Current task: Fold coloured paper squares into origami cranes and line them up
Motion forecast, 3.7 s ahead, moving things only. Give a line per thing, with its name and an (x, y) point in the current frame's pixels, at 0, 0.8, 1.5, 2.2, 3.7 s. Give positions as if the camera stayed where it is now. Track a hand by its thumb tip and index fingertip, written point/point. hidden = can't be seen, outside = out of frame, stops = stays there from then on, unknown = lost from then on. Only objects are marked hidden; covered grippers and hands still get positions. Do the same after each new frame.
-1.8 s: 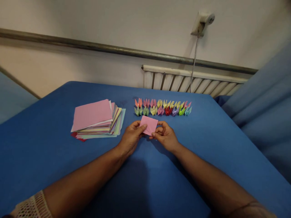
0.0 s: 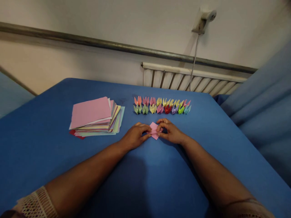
left hand: (151, 136)/(153, 134) (150, 133)/(154, 130) (156, 144)/(159, 139) (143, 134)/(149, 132) (151, 136)/(152, 135)
right hand: (158, 135)/(157, 132) (158, 132)/(160, 133) (158, 132)/(154, 129) (156, 140)/(151, 135) (155, 138)/(154, 134)

